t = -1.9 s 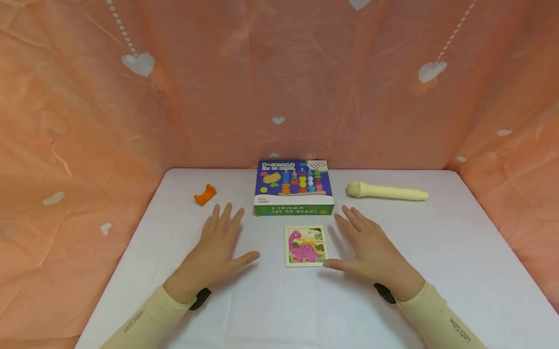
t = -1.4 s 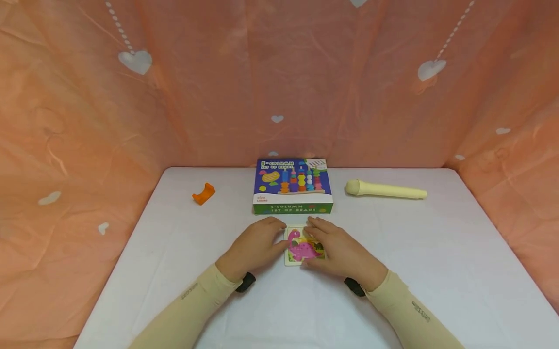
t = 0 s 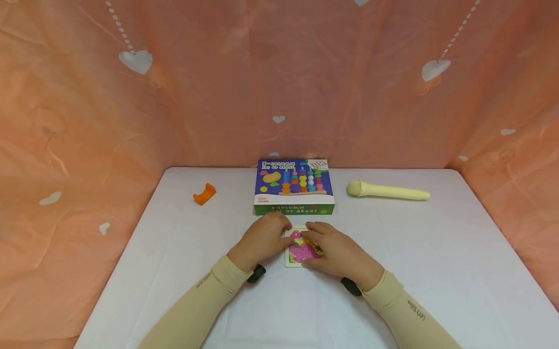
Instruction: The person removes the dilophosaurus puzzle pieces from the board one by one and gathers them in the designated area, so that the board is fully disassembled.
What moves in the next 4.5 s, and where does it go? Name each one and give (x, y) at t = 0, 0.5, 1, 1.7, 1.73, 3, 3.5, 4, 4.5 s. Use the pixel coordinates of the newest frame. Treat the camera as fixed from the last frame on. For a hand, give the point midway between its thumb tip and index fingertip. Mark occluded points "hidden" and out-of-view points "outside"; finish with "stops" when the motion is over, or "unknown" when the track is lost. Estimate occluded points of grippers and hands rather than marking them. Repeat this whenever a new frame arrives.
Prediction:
puzzle piece with pink dinosaur head: (296, 235) (296, 235) (296, 235) (296, 235) (296, 235) (297, 233) (295, 233) (296, 233) (234, 231)
left hand: (289, 235) (290, 236) (292, 238) (291, 237) (291, 236) (292, 230) (292, 229) (291, 227) (229, 227)

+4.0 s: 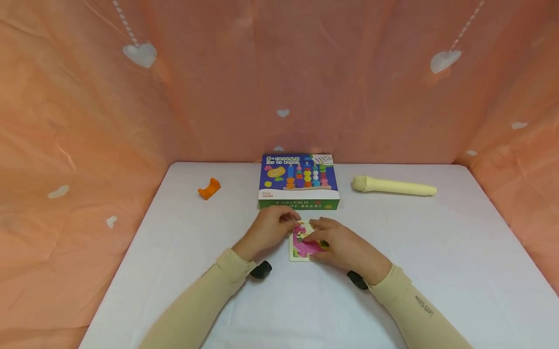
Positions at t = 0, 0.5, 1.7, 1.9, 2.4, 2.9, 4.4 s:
puzzle piece with pink dinosaur head: (300, 229) (238, 226) (219, 230) stops
left hand: (295, 222) (234, 222) (242, 224) (279, 228) (301, 229) stops
right hand: (305, 250) (305, 251) (315, 242) stops

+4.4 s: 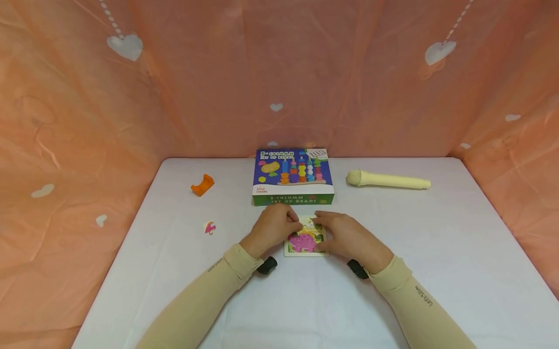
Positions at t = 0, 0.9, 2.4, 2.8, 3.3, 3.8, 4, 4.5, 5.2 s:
mostly cream puzzle piece: (306, 223) (306, 222) (228, 219) stops
left hand: (297, 227) (296, 224) (217, 221) (235, 224) (301, 228) (309, 228) stops

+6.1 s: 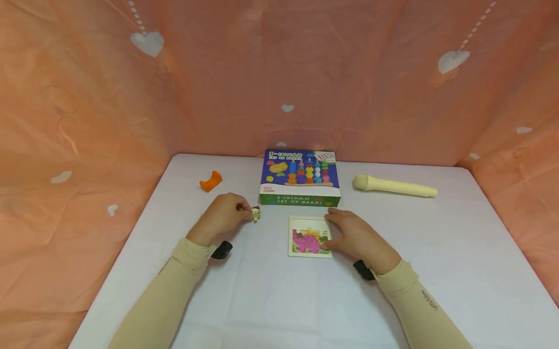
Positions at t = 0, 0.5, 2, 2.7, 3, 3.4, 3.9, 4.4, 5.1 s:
left hand: (248, 218) (244, 217) (295, 234) stops

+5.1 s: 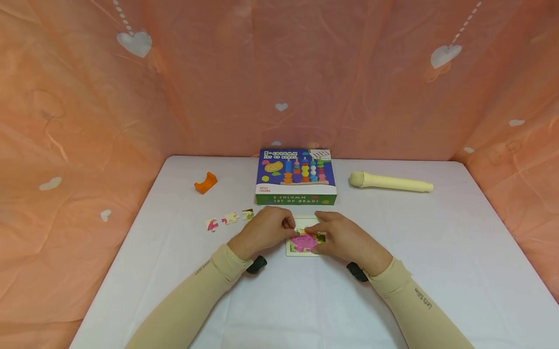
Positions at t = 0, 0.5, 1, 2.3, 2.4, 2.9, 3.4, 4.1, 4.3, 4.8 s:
pink and green puzzle piece: (297, 233) (297, 232) (297, 232) (217, 240) stops
left hand: (293, 233) (292, 230) (291, 229) (209, 237) (208, 237) (236, 231) (299, 233) (303, 235) (303, 236) (302, 231)

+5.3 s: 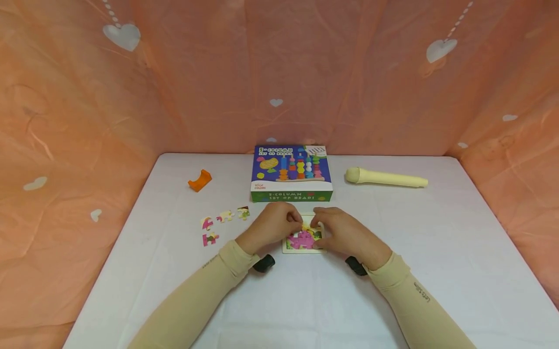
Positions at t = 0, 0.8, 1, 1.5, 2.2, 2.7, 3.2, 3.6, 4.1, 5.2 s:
pink and yellow puzzle piece: (305, 231) (295, 225) (275, 222) (233, 233) stops
left hand: (299, 227) (288, 219) (267, 216) (226, 229) (226, 224) (294, 229) (310, 230) (311, 232) (311, 233) (311, 227)
right hand: (311, 238) (310, 237) (310, 239) (311, 238) (311, 238) (314, 233) (317, 229) stops

